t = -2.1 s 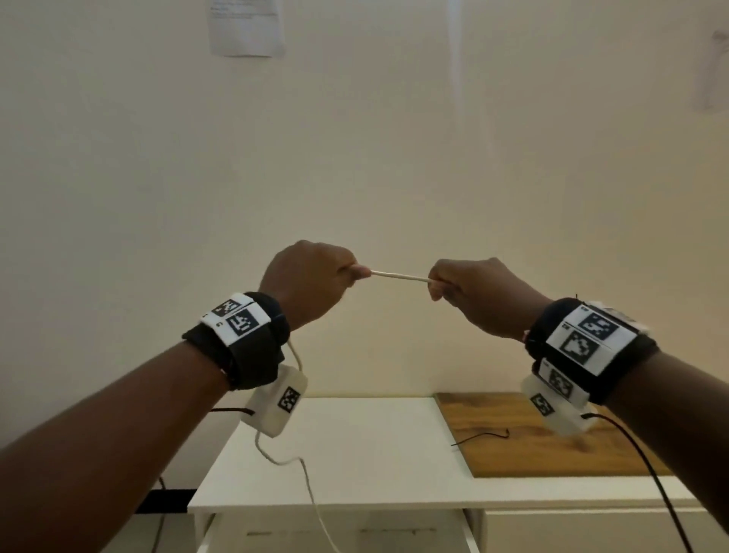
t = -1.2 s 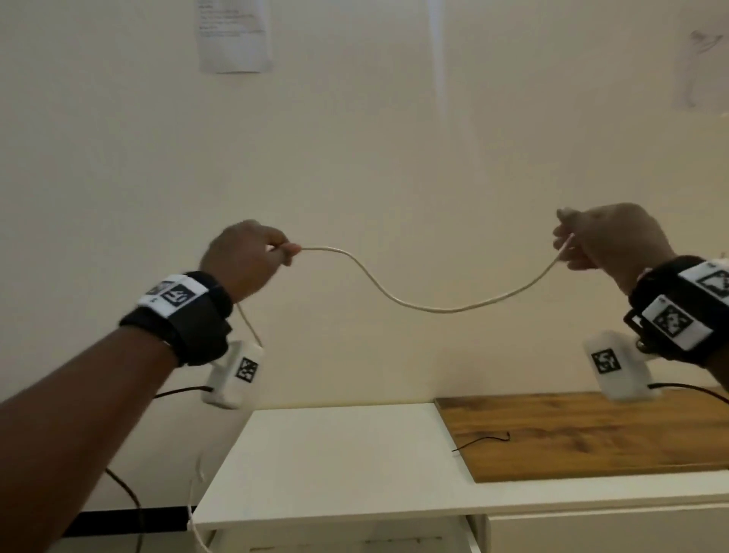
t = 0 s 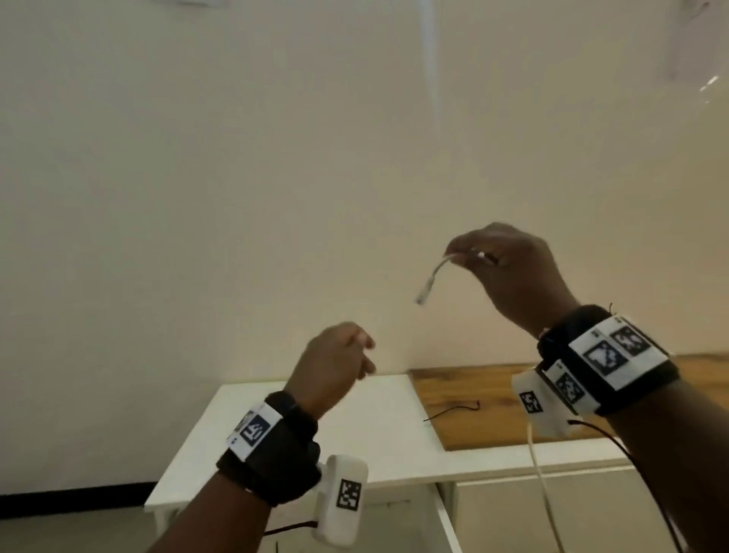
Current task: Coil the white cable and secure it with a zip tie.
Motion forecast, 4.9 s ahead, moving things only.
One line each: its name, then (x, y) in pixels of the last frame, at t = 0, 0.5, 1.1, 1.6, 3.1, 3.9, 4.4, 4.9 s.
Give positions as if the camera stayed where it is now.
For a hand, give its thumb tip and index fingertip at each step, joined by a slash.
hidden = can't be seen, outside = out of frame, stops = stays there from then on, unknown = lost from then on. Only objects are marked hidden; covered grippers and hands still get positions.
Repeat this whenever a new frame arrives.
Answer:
white ethernet cable: (450, 259) (332, 389) (321, 421) (287, 463) (284, 452) (332, 459) (340, 440) (274, 435)
left hand: (361, 346)/(371, 358) (304, 394)/(305, 419) (304, 397)/(320, 392) (273, 410)/(275, 391) (251, 405)/(267, 391) (333, 442)/(336, 475) (325, 415)/(324, 439) (255, 402)/(270, 390)
right hand: (453, 256)/(448, 252) (361, 396)/(352, 396) (347, 450)/(324, 419) (320, 482)/(317, 490) (310, 508)/(307, 497) (346, 452)/(354, 451) (381, 421)/(358, 403) (308, 499)/(302, 490)

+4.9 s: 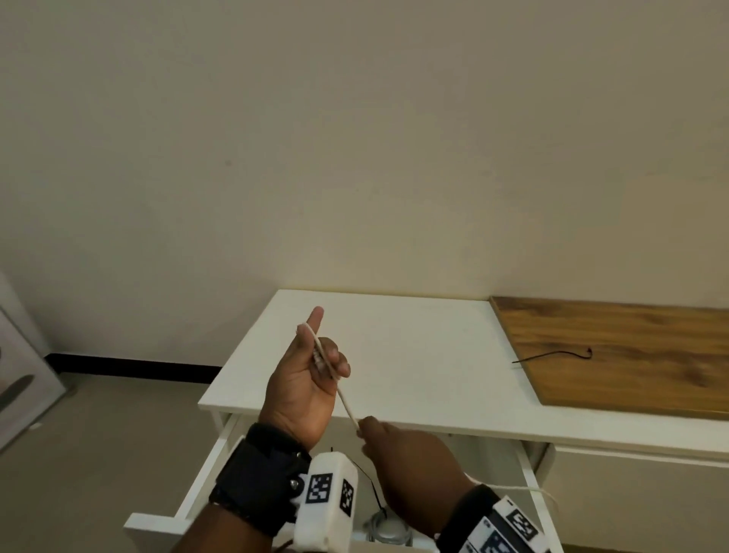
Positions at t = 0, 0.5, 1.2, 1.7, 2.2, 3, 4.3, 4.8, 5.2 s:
white ethernet cable: (327, 365) (373, 368) (413, 400) (332, 349) (359, 367) (399, 417) (396, 407) (400, 384) (346, 365)
left hand: (303, 323)/(323, 309) (387, 369)/(401, 364) (409, 377)/(398, 408) (311, 314)/(355, 307) (364, 347)/(377, 342) (407, 393)/(399, 437) (403, 377)/(418, 419) (386, 344)/(410, 377) (328, 331)/(367, 329)
right hand: (368, 448)/(360, 433) (385, 428)/(382, 440) (465, 372)/(445, 359) (404, 444)/(389, 423) (378, 428)/(384, 437) (469, 360)/(471, 369) (416, 392)/(433, 403) (453, 377)/(421, 350) (400, 455)/(385, 420)

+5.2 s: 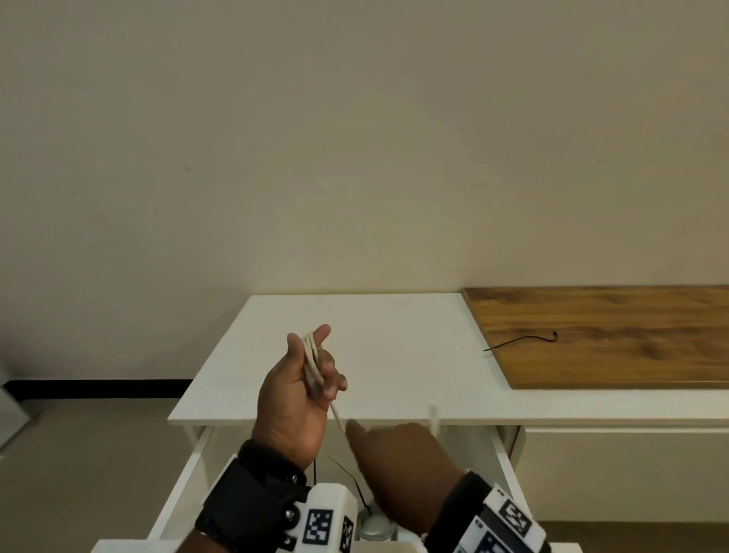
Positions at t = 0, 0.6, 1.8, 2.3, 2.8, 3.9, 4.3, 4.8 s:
white ethernet cable: (313, 367) (366, 402) (358, 391) (369, 397) (371, 425) (373, 400) (373, 399) (353, 383)
black zip tie: (524, 337) (524, 337) (524, 337) (524, 337) (524, 337) (517, 339) (519, 339) (390, 312)
left hand: (292, 334)/(332, 329) (376, 367)/(389, 416) (346, 351)/(346, 389) (357, 356)/(387, 388) (369, 381)/(377, 414) (357, 367)/(357, 394) (359, 366)/(359, 392) (332, 355)/(339, 379)
right hand: (371, 451)/(356, 418) (392, 385)/(379, 385) (383, 377)/(372, 394) (389, 374)/(389, 385) (386, 393)/(390, 397) (498, 344)/(507, 356) (520, 363)/(523, 366) (408, 353)/(416, 375)

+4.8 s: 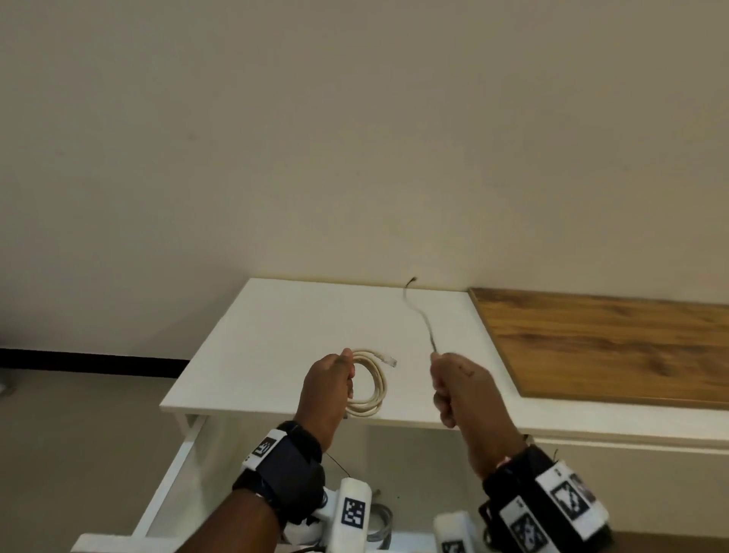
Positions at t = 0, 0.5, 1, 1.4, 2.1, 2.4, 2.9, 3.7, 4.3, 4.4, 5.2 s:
white ethernet cable: (366, 383) (342, 363) (382, 389) (370, 388) (396, 397) (400, 385) (377, 386) (380, 397) (400, 409) (401, 410) (398, 420)
black zip tie: (423, 315) (367, 382) (395, 383) (392, 380) (400, 392) (408, 408) (397, 403) (408, 370) (435, 413) (437, 413) (428, 434)
left hand: (344, 351)/(352, 379) (315, 338)/(328, 363) (363, 355)/(368, 387) (349, 354)/(369, 370) (387, 364)/(399, 382) (389, 366)/(393, 378) (362, 351)/(364, 369) (367, 361)/(371, 371) (385, 367)/(389, 387) (388, 368)/(392, 386) (387, 376)/(386, 391)
right hand: (432, 358)/(441, 383) (388, 408)/(403, 438) (392, 393)/(400, 420) (388, 393)/(394, 411) (396, 387)/(392, 412) (396, 383)/(388, 409) (381, 390)/(377, 407) (432, 356)/(437, 381) (434, 350)/(438, 339) (435, 353)/(434, 353) (413, 378)/(409, 384)

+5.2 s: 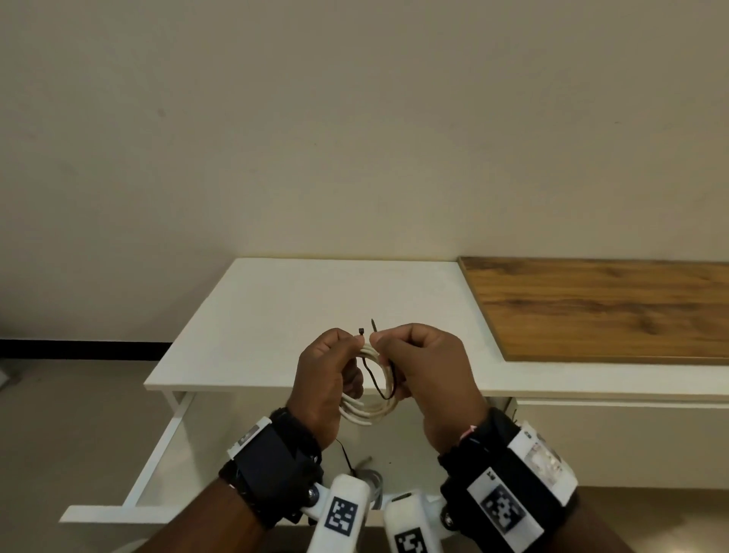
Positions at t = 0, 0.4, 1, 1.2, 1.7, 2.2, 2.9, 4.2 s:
white ethernet cable: (369, 385) (373, 389) (379, 386) (370, 382) (377, 383) (381, 381) (380, 399) (385, 405)
black zip tie: (385, 393) (394, 397) (402, 390) (397, 389) (399, 391) (400, 392) (393, 365) (439, 322)
left hand: (358, 343)/(357, 358) (367, 338)/(360, 358) (378, 349)/(384, 356) (367, 337)/(367, 352) (378, 344)/(377, 357) (377, 351)/(375, 360) (384, 356)/(377, 372) (392, 349)/(378, 372)
right hand: (379, 342)/(375, 348) (379, 351)/(393, 364) (385, 348)/(396, 360) (382, 343)/(395, 356) (384, 343)/(398, 356) (384, 329)/(378, 335) (404, 328)/(404, 334) (502, 271)/(501, 278)

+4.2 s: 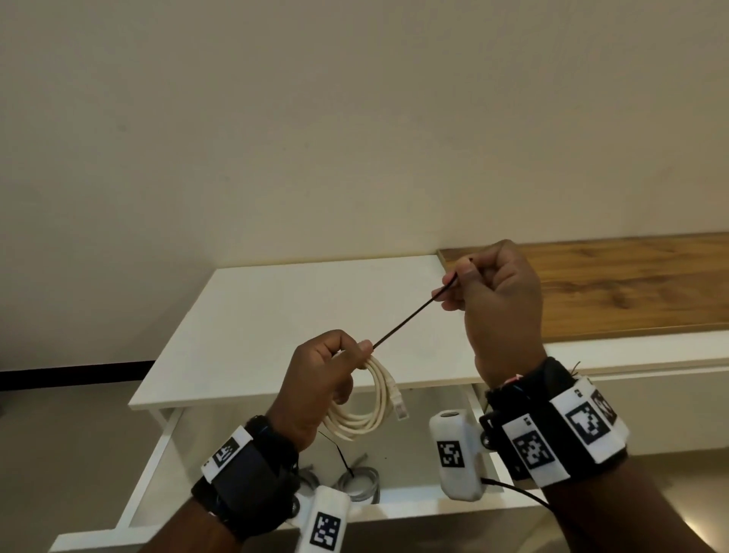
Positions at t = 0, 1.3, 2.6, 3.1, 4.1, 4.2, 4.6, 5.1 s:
white ethernet cable: (364, 401) (369, 401) (419, 465) (412, 485) hidden hidden hidden hidden
black zip tie: (412, 316) (398, 296) (363, 413) (364, 423) (364, 423) (364, 423) hidden hidden
white drawer: (321, 473) (321, 473) (321, 473) (321, 473) (316, 473) (318, 464) (326, 423) (326, 402)
left hand: (367, 346)/(357, 370) (371, 353)/(362, 373) (270, 334)/(278, 348) (275, 338)/(282, 351) (328, 461)/(291, 464) (326, 482)/(296, 482) (316, 444)/(313, 384) (324, 450)/(320, 411)
right hand: (467, 262)/(465, 269) (389, 330)/(387, 337) (410, 449)/(422, 452) (408, 450)/(411, 445) (367, 513)/(383, 485) (365, 502)/(387, 474) (353, 430)/(381, 356) (359, 437)/(381, 381)

